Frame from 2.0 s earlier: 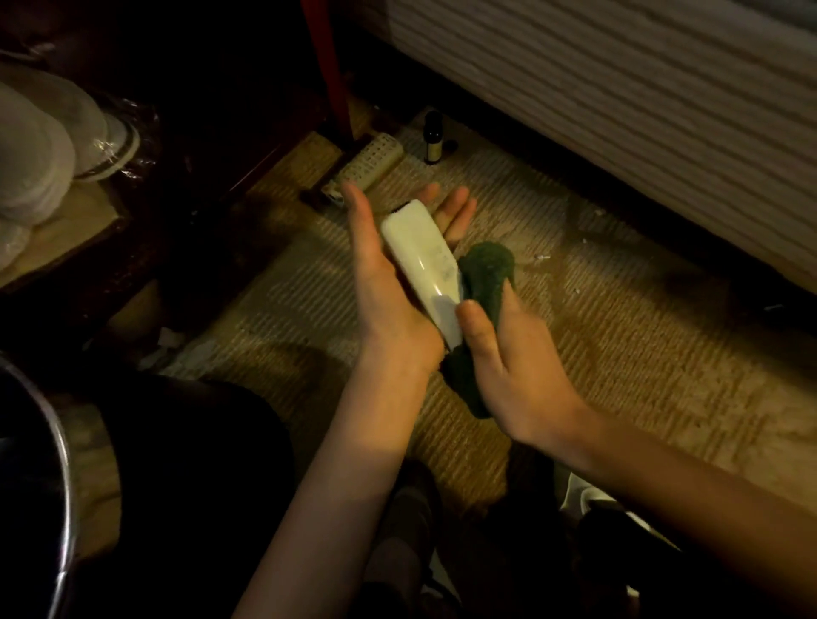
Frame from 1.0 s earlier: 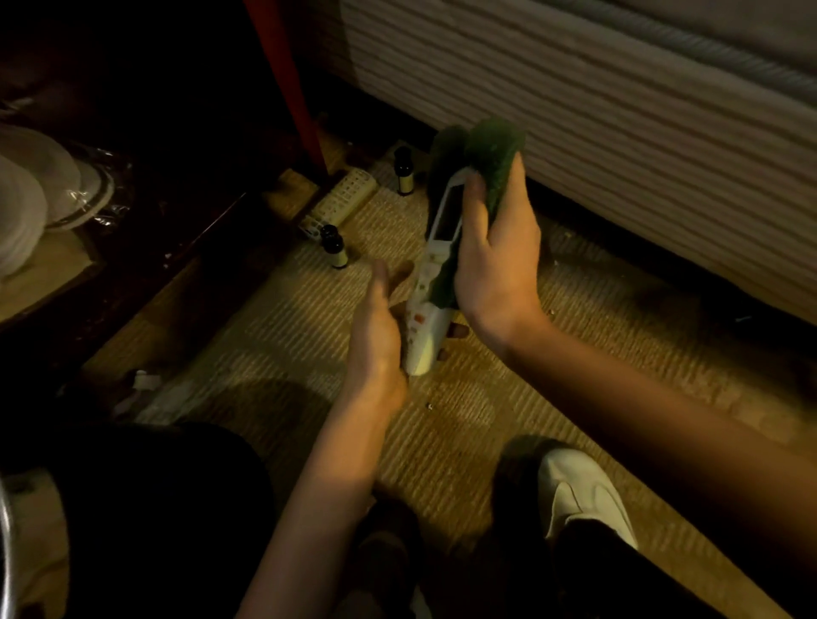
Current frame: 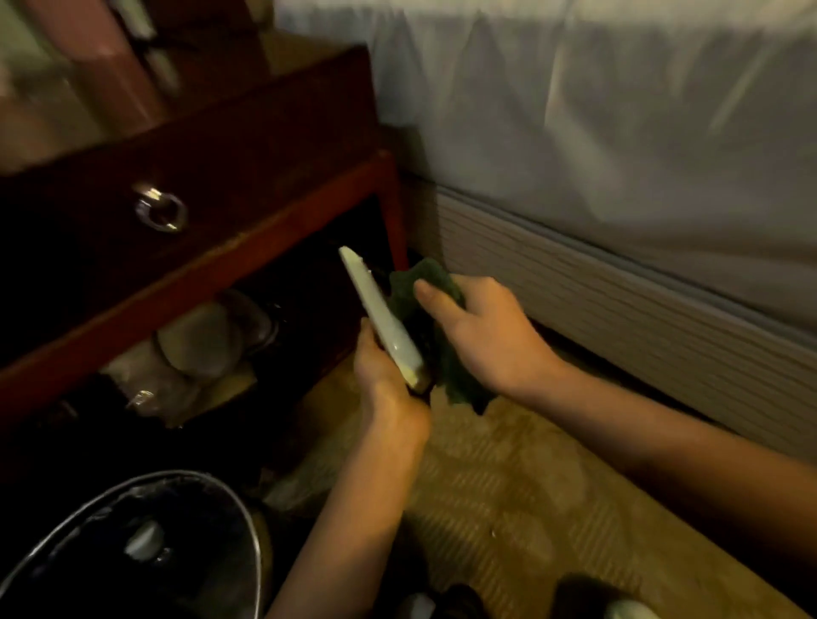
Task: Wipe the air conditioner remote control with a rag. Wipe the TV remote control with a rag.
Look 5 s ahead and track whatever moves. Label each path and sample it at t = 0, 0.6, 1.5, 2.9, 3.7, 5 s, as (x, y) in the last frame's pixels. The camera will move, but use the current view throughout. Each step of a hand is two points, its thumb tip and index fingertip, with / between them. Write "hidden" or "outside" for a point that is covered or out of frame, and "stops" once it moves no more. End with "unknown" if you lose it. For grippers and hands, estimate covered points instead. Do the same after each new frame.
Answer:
white air conditioner remote: (384, 319) (195, 89) (123, 66) (85, 30) (85, 30) hidden
green rag: (434, 325) (269, 178) outside (227, 31) (486, 321) (547, 333)
cream TV remote: (418, 337) (418, 337) (418, 337) (418, 337) (418, 337) (443, 324)
left hand: (374, 308)/(417, 293) (139, 24)/(160, 53) (26, 45)/(38, 46) (62, 61)/(75, 72) (404, 358)/(388, 340) (410, 264)/(452, 263)
right hand: (410, 281)/(426, 328) (162, 101)/(193, 112) (95, 5)/outside (91, 61)/(135, 68) (461, 273)/(467, 286) (567, 290)/(539, 293)

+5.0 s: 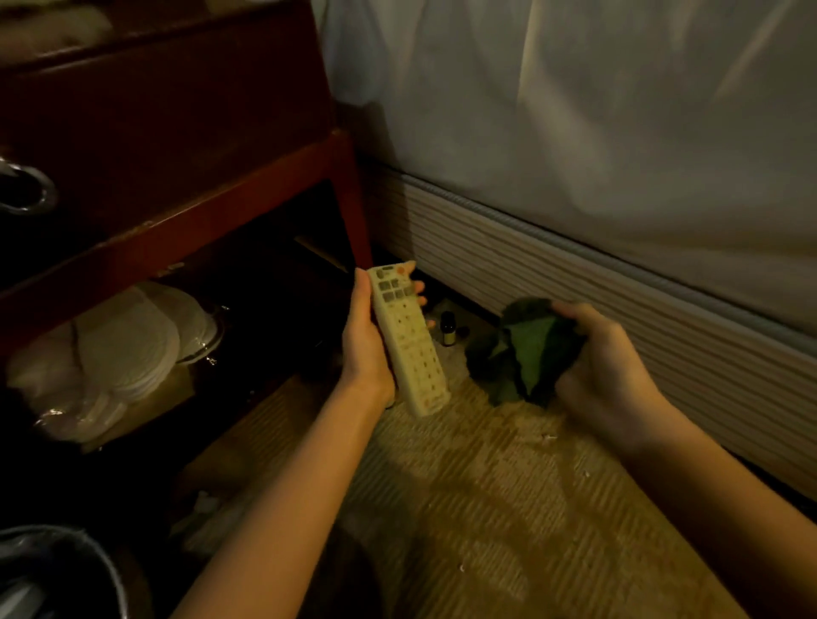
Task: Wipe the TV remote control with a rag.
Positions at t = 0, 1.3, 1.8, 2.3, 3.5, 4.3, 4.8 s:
green rag: (526, 351) (505, 312) (446, 328) (462, 323) (485, 375) (533, 418) (518, 380)
cream TV remote: (408, 338) (472, 404) (467, 419) (466, 410) (454, 438) (453, 410) (489, 455)
left hand: (365, 268)/(417, 267) (449, 301)/(523, 331) (437, 331)/(463, 323) (424, 321)/(460, 335) (463, 340)/(497, 372) (426, 306)/(497, 333) (489, 356)/(538, 383)
right hand: (550, 302)/(518, 304) (523, 281)/(516, 265) (479, 348)/(450, 310) (510, 358)/(473, 308) (511, 395)/(492, 355) (537, 458)/(534, 426) (490, 363)/(487, 349)

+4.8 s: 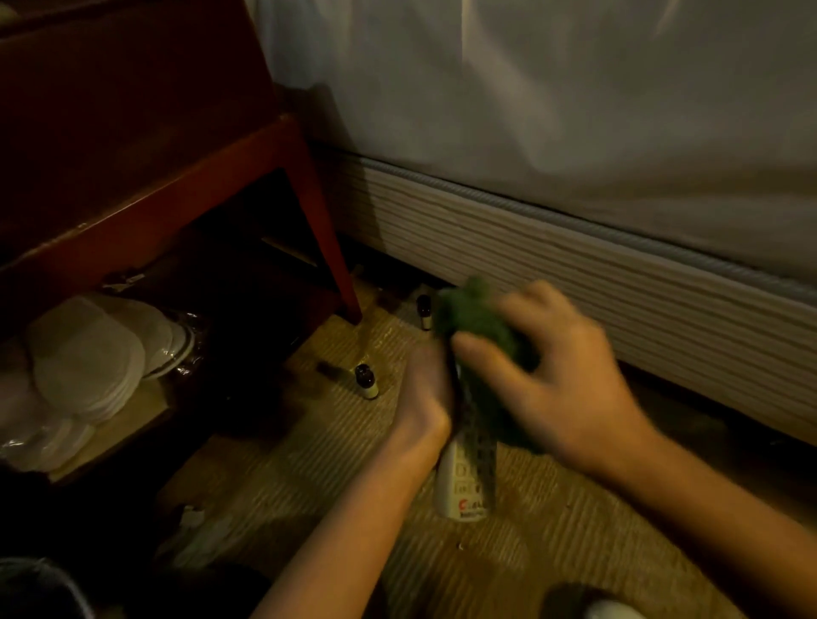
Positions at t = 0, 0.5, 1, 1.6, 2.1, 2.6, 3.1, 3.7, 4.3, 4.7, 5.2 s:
green rag: (485, 345) (524, 374) (542, 325) (532, 337) (519, 364) (496, 374) (442, 377) (555, 400) (539, 387) (458, 403) (468, 422)
cream TV remote: (470, 428) (434, 379) (449, 359) (444, 382) (435, 393) (420, 397) (429, 390) (413, 369) (417, 375) (419, 368) (418, 376)
left hand: (460, 329)/(509, 349) (397, 263)/(476, 285) (414, 236)/(485, 269) (410, 268)/(481, 295) (396, 292)/(457, 313) (383, 293)/(450, 314) (400, 279)/(469, 307) (378, 259)/(469, 274) (353, 255)/(449, 283) (350, 264)/(431, 278) (346, 286)/(423, 282)
right hand: (455, 331)/(452, 318) (534, 399)/(525, 367) (521, 290)/(533, 266) (525, 323)/(512, 286) (513, 359)/(506, 334) (514, 400)/(490, 377) (449, 386)/(421, 365) (529, 350)/(525, 358) (500, 344)/(510, 319) (427, 388)/(416, 356) (446, 415)/(417, 380)

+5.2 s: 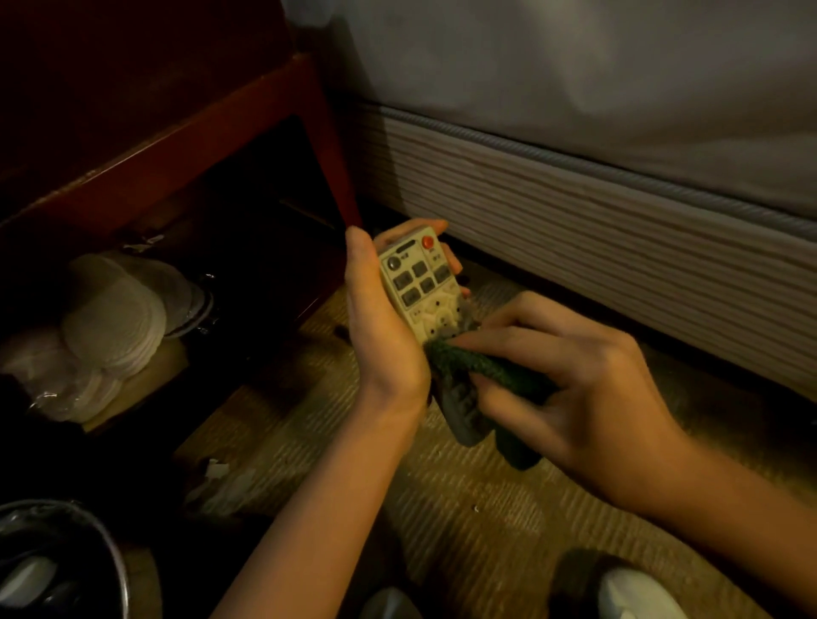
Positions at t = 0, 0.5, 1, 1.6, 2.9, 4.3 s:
green rag: (495, 383) (538, 326) (499, 394) (630, 331) (522, 377) (478, 433)
cream TV remote: (440, 334) (447, 349) (452, 366) (439, 346) (431, 355) (443, 355)
left hand: (364, 234)/(448, 233) (380, 241)/(467, 251) (392, 262)/(470, 273) (375, 207)/(483, 228) (378, 228)/(467, 254) (412, 221)/(496, 277)
right hand: (471, 374)/(440, 337) (490, 328)/(469, 307) (462, 393)/(429, 368) (566, 298)/(570, 292) (517, 371)/(491, 368) (476, 419)/(451, 388)

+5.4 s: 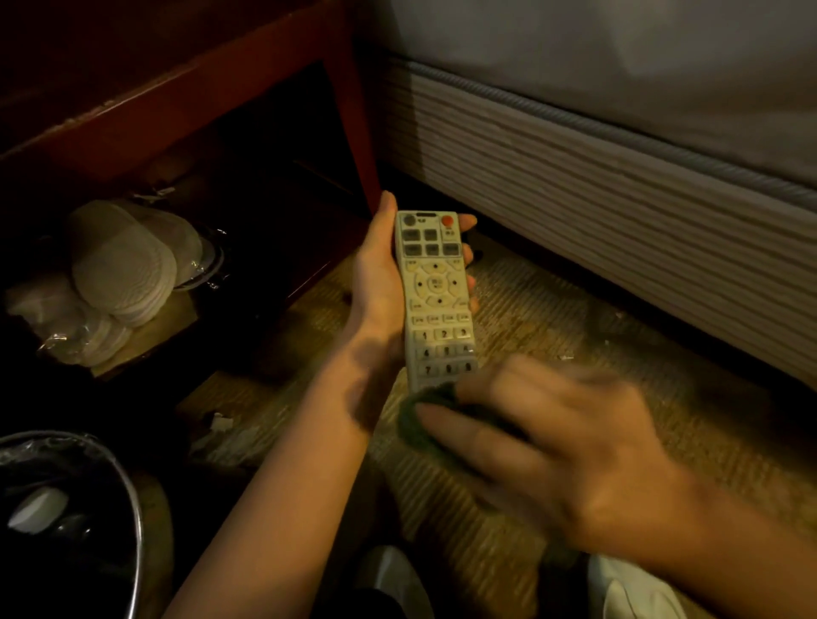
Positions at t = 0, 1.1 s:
green rag: (440, 428) (595, 395)
cream TV remote: (438, 313) (410, 292)
left hand: (392, 197)/(481, 227) (364, 152)/(464, 191)
right hand: (448, 422)/(428, 389) (552, 363)/(538, 347)

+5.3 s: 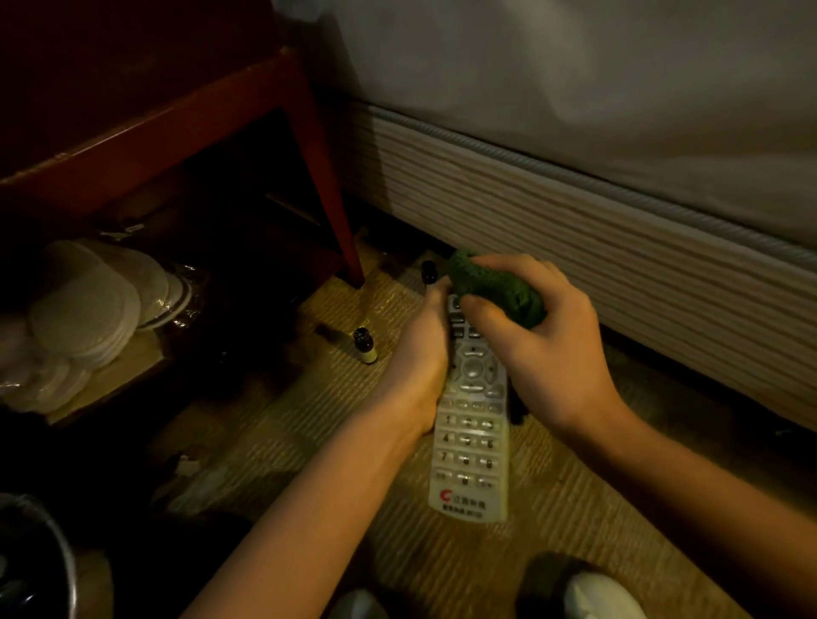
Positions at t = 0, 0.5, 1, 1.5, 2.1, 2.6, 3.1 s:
green rag: (500, 291) (498, 296) (540, 256) (595, 270) (547, 270) (547, 242) (555, 255)
cream TV remote: hidden (478, 414) (486, 363) (536, 296) (518, 281) (519, 257) (552, 274)
right hand: (464, 297)/(460, 258) (451, 304)/(456, 281) (500, 258)/(503, 244) (575, 194)/(541, 194) (556, 186)/(535, 185) (544, 187)/(552, 161) (632, 171)/(560, 187)

